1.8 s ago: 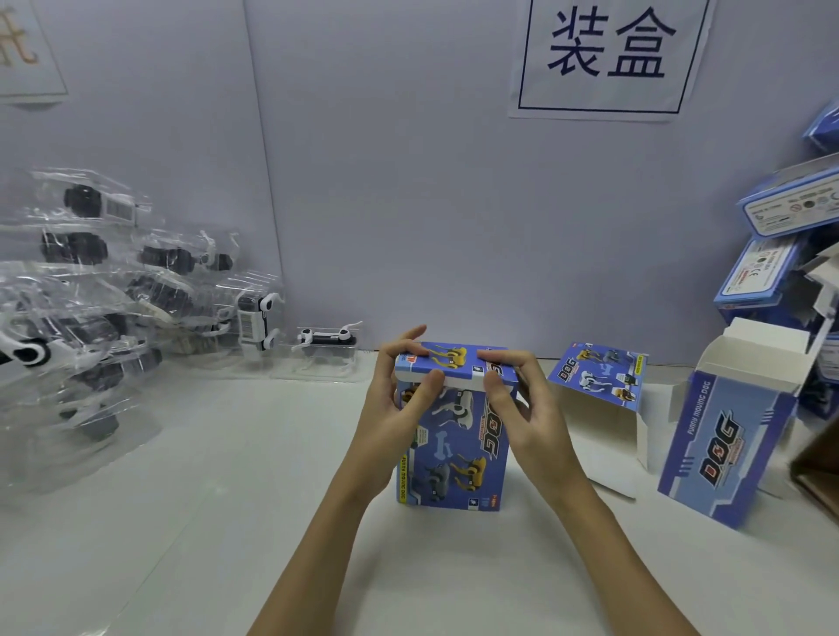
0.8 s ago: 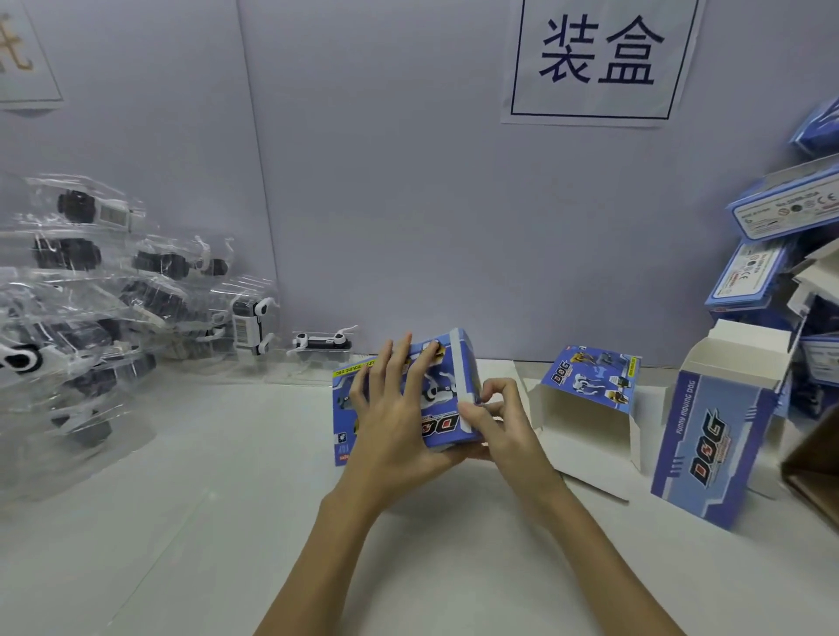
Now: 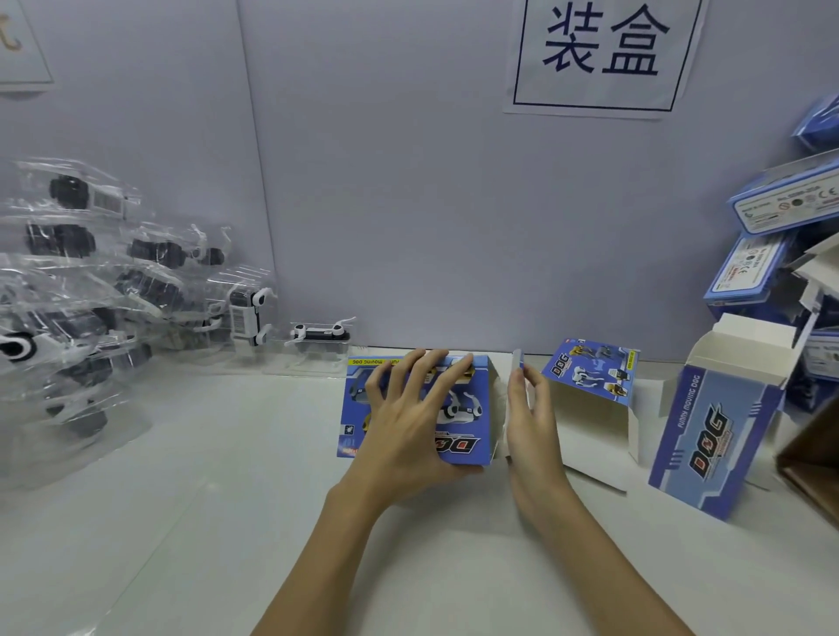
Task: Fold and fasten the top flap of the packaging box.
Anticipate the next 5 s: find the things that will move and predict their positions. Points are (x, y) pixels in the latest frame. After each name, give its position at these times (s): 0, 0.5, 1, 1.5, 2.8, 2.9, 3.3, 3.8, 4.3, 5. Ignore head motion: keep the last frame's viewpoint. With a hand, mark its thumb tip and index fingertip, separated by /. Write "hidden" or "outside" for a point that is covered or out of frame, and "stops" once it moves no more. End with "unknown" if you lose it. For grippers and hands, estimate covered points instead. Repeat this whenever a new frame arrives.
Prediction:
blue DOG toy packaging box: (417, 409) (412, 405) (416, 406) (405, 393) (402, 396) (402, 392) (403, 392) (435, 405) (420, 395) (429, 372)
left hand: (488, 456)/(463, 357) (488, 447)/(457, 351) (498, 446)/(485, 365) (481, 416)/(454, 347) (468, 411)/(455, 351) (469, 410)/(454, 349) (468, 411)/(457, 343) (450, 410)/(422, 382) (392, 356)/(369, 346) (382, 366)/(390, 362)
right hand: (513, 365)/(508, 360) (486, 377)/(488, 343) (496, 372)/(486, 336) (473, 382)/(470, 344) (450, 397)/(464, 346) (450, 398)/(470, 344) (453, 399)/(470, 349) (500, 382)/(482, 352) (456, 439)/(474, 377) (481, 385)/(479, 349)

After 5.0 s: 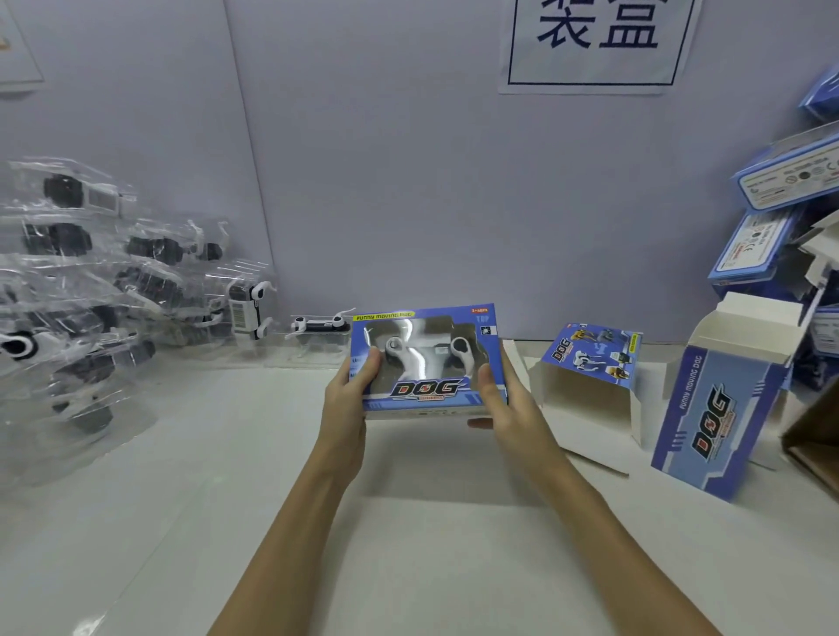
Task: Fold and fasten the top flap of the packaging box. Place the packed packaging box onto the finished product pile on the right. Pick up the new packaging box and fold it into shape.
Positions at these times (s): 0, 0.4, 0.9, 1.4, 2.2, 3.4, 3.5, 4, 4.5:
blue DOG toy packaging box: (427, 361) (436, 371) (433, 374) (620, 216) hidden hidden hidden hidden hidden
blue DOG toy packaging box: (720, 410) (720, 410) (720, 410) (720, 410) (716, 369) (505, 423) stops
left hand: (380, 355)/(388, 352) (391, 351)/(386, 339) (358, 340)/(383, 351) (321, 340)/(375, 347) (387, 353)/(430, 383) (494, 395)/(469, 339) (500, 396)/(476, 360) (477, 367)/(441, 326) (456, 358)/(464, 349)
right hand: (478, 372)/(477, 336) (479, 377)/(499, 349) (475, 386)/(506, 330) (614, 295)/(635, 285) (708, 354)/(726, 344) (522, 364)/(530, 344) (537, 358)/(536, 355) (525, 360)/(566, 313) (538, 363)/(528, 345)

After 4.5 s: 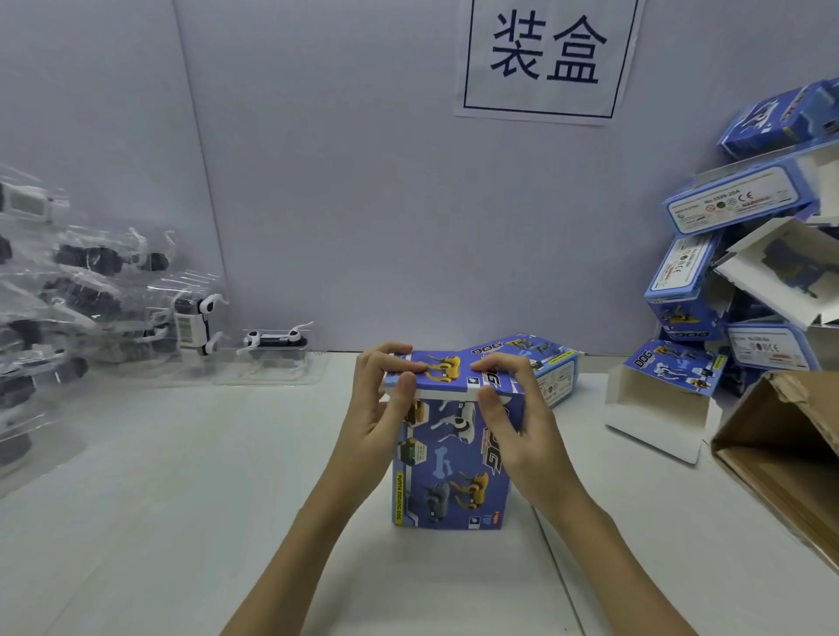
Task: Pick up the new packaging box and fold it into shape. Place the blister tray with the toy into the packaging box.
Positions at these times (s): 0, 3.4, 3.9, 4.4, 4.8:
blue DOG toy packaging box: (452, 443) hidden hidden hidden (282, 388)
clear blister tray with toy robot dog: outside outside (91, 381) (279, 378) (419, 376)

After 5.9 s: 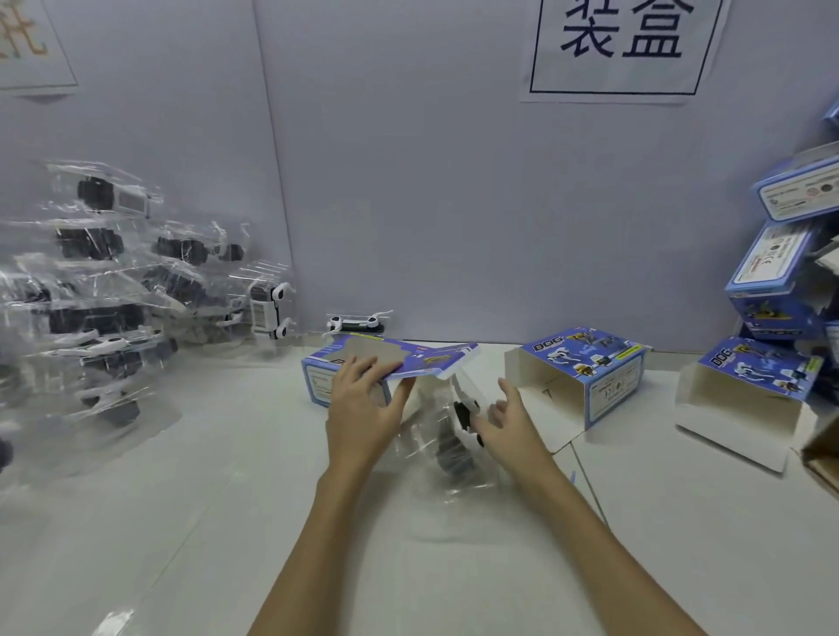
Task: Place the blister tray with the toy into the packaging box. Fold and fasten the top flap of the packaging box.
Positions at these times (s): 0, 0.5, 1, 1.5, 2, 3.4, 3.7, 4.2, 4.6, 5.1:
blue DOG toy packaging box: (374, 372) (376, 362) (387, 376) (416, 387) (424, 391) (432, 394) (443, 392) (476, 401) (480, 421) (489, 420)
clear blister tray with toy robot dog: (452, 435) (448, 424) (480, 458) (497, 480) (504, 479) (427, 373) (434, 365) (470, 359) (473, 350) (484, 354)
left hand: (408, 379)/(402, 361) (407, 375)/(395, 347) (390, 378)/(403, 351) (403, 407)/(426, 374) (407, 405)/(433, 375) (431, 441)/(427, 384) (432, 422)/(431, 371) (481, 382)/(417, 323) (453, 359)/(452, 323) (480, 351)/(449, 335)
right hand: (469, 416)/(489, 380) (461, 397)/(473, 385) (476, 445)/(461, 413) (486, 444)/(483, 410) (486, 439)/(502, 397) (478, 443)/(475, 403) (463, 409)/(485, 397) (533, 341)/(530, 337) (503, 357)/(507, 324) (535, 334)/(555, 303)

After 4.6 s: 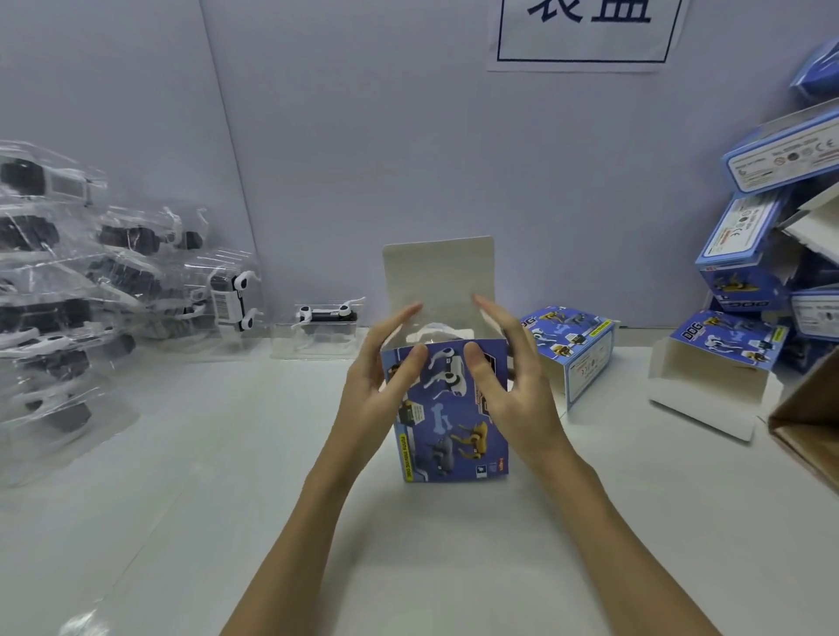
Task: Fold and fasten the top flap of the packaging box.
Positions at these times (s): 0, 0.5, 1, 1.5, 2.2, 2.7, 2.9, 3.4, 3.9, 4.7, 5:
blue DOG toy packaging box: (450, 407) (458, 406) (455, 405) (406, 357) (403, 380) (401, 382) (393, 367) (390, 360) (386, 361) (395, 368) (413, 362)
left hand: (419, 344)/(418, 306) (446, 334)/(414, 318) (431, 346)/(429, 328) (478, 392)/(401, 299) (470, 425)/(443, 322) (470, 422)/(462, 333) (457, 401)/(441, 318) (452, 396)/(436, 320) (450, 397)/(436, 323) (458, 403)/(430, 308) (470, 405)/(436, 326)
right hand: (470, 339)/(475, 304) (503, 314)/(524, 280) (493, 331)/(483, 323) (460, 337)/(482, 335) (472, 345)/(474, 303) (474, 345)/(466, 304) (467, 350)/(460, 309) (447, 360)/(453, 307) (463, 349)/(450, 309) (443, 363)/(453, 313) (467, 346)/(478, 304)

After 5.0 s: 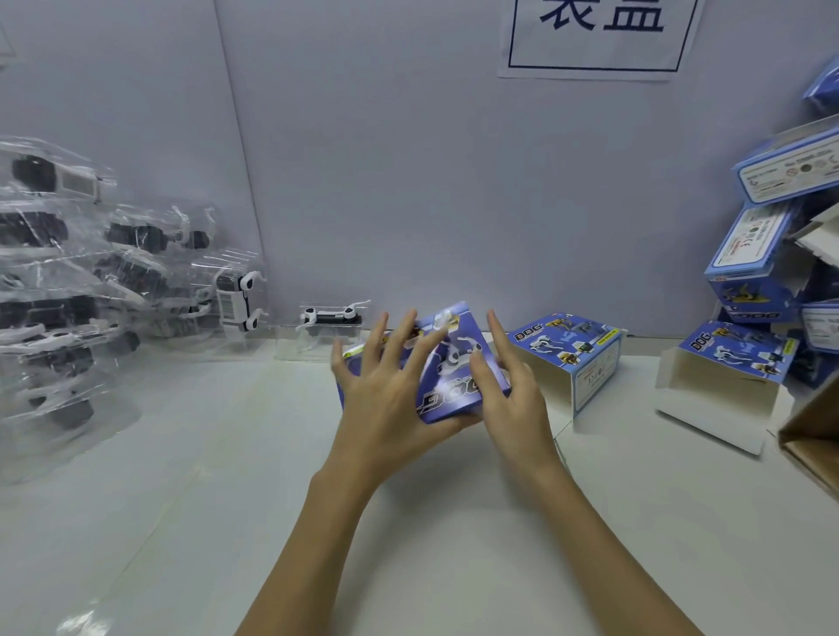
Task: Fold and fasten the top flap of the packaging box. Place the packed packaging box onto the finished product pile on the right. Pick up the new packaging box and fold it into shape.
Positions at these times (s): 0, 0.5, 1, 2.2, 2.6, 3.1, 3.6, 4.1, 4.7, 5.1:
blue DOG toy packaging box: (419, 367) (414, 415) (458, 387) (691, 204) hidden hidden hidden hidden hidden hidden
blue DOG toy packaging box: (562, 358) (562, 358) (562, 358) (562, 358) (560, 361) (516, 348) (456, 374) (452, 382) (461, 388) (463, 375)
left hand: (478, 412)/(444, 331) (427, 413)/(414, 368) (424, 364)/(381, 341) (314, 331)/(362, 339) (353, 340)/(394, 357) (450, 386)/(434, 352) (444, 346)/(391, 304) (437, 351)/(412, 319) (446, 360)/(411, 312) (427, 345)/(404, 289)
right hand: (475, 352)/(487, 310) (474, 428)/(453, 344) (523, 336)/(509, 350) (693, 276)/(663, 298) (580, 344)/(604, 319) (565, 359)/(563, 346) (531, 329)/(500, 322) (471, 365)/(496, 309) (475, 372)/(515, 307) (431, 385)/(528, 305)

